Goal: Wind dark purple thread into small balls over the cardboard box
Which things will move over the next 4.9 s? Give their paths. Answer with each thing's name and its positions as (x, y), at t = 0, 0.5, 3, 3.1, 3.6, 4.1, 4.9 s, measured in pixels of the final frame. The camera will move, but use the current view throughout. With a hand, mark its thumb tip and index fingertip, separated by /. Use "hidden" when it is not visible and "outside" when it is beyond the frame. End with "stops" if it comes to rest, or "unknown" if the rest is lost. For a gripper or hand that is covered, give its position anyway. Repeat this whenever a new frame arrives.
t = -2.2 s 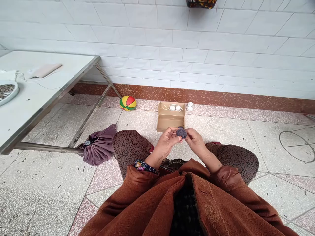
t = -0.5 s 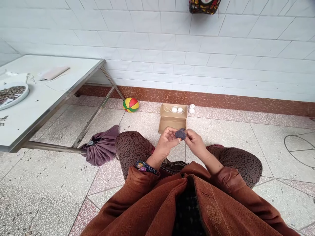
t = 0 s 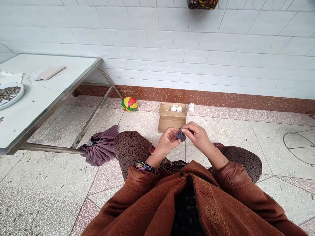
dark purple thread ball: (181, 136) (176, 132) (182, 128) (184, 128) (180, 127) (183, 128) (187, 135)
left hand: (182, 141)/(178, 132) (179, 136)/(174, 129) (186, 132)/(186, 124) (187, 132)/(187, 124) (185, 130)/(183, 124) (186, 132)/(183, 125) (188, 136)/(185, 133)
right hand: (182, 131)/(181, 132) (177, 146)/(177, 148) (199, 140)/(194, 137) (194, 132)/(191, 127) (187, 128)/(183, 130) (184, 135)/(183, 138) (187, 129)/(187, 132)

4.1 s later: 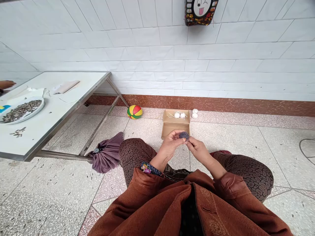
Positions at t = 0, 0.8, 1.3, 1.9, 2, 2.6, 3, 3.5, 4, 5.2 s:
dark purple thread ball: (184, 136) (187, 143) (184, 139) (187, 143) (184, 140) (186, 144) (178, 138) (181, 139) (182, 143) (178, 140)
left hand: (187, 140)/(184, 133) (188, 144)/(186, 141) (187, 143)/(181, 136) (188, 148)/(184, 138) (186, 145)/(182, 136) (188, 148)/(184, 140) (181, 143)/(176, 135) (183, 145)/(177, 135) (185, 148)/(180, 140) (181, 144)/(175, 136)
right hand: (186, 143)/(185, 146) (188, 137)/(188, 140) (185, 143)/(185, 147) (187, 135)/(186, 138) (185, 139)/(184, 143) (185, 135)/(185, 138) (182, 154)/(181, 156) (182, 144)/(182, 148) (185, 136)/(183, 138) (180, 156)/(181, 159)

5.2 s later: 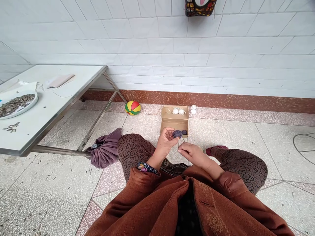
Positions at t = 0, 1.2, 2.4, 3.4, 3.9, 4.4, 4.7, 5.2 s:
dark purple thread ball: (177, 134) (185, 127) (180, 129) (183, 130) (181, 133) (187, 135) (187, 137) (179, 132)
left hand: (180, 139)/(174, 131) (186, 131)/(181, 124) (184, 134)/(178, 124) (185, 134)/(182, 126) (186, 137)/(182, 129) (187, 133)/(186, 132) (188, 136)/(185, 131) (182, 133)/(180, 130)
right hand: (179, 150)/(180, 153) (184, 120)/(185, 124) (184, 129)/(183, 131) (182, 129)/(182, 132) (185, 133)/(183, 135) (185, 130)/(184, 133) (184, 132)/(184, 134) (183, 134)/(182, 136)

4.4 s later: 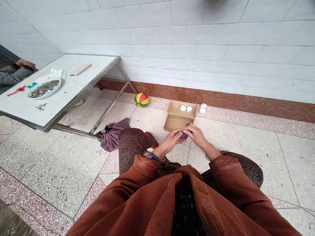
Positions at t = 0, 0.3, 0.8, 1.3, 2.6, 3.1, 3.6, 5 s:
dark purple thread ball: (184, 136) (184, 138) (177, 131) (181, 139) (175, 130) (184, 140) (175, 133) (181, 137)
left hand: (184, 134)/(185, 133) (185, 137)/(184, 131) (179, 133)/(178, 129) (184, 142)/(181, 130) (177, 132)/(176, 128) (185, 143)/(184, 129) (178, 135)/(176, 131) (182, 140)/(181, 129)
right hand: (183, 131)/(183, 133) (182, 132)/(182, 134) (181, 134)/(180, 136) (181, 135)/(181, 136) (181, 134)/(182, 136) (182, 131)/(182, 133) (178, 138)/(179, 140) (181, 132)/(181, 135)

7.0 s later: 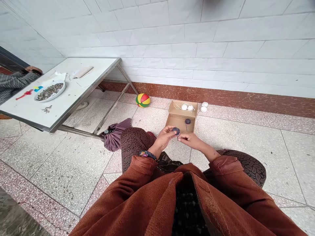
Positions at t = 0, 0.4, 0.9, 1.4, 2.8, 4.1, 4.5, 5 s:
dark purple thread ball: (176, 131) (184, 139) (176, 130) (183, 137) (176, 132) (179, 135) (182, 137) (178, 131)
left hand: (178, 133)/(175, 128) (184, 142)/(182, 131) (177, 131)/(175, 127) (183, 140)/(182, 129) (177, 132)/(176, 129) (182, 137)/(179, 131) (182, 137)/(184, 128) (178, 134)/(179, 127)
right hand: (178, 139)/(179, 142) (183, 131)/(183, 132) (178, 141)/(179, 143) (182, 131)/(182, 133) (180, 138)/(180, 139) (181, 138)/(181, 139) (188, 128)/(188, 130) (182, 137)/(182, 139)

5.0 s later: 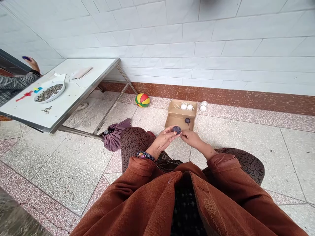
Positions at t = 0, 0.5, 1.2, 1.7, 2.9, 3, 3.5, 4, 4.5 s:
dark purple thread ball: (177, 130) (177, 134) (174, 131) (182, 135) (181, 135) (180, 133) (175, 133) (177, 131) (179, 137)
left hand: (177, 133)/(178, 126) (180, 138)/(178, 128) (178, 135)/(176, 129) (184, 139)/(183, 128) (182, 137)/(181, 131) (181, 136)/(180, 130) (178, 137)/(174, 131) (178, 135)/(173, 128) (180, 141)/(177, 135)

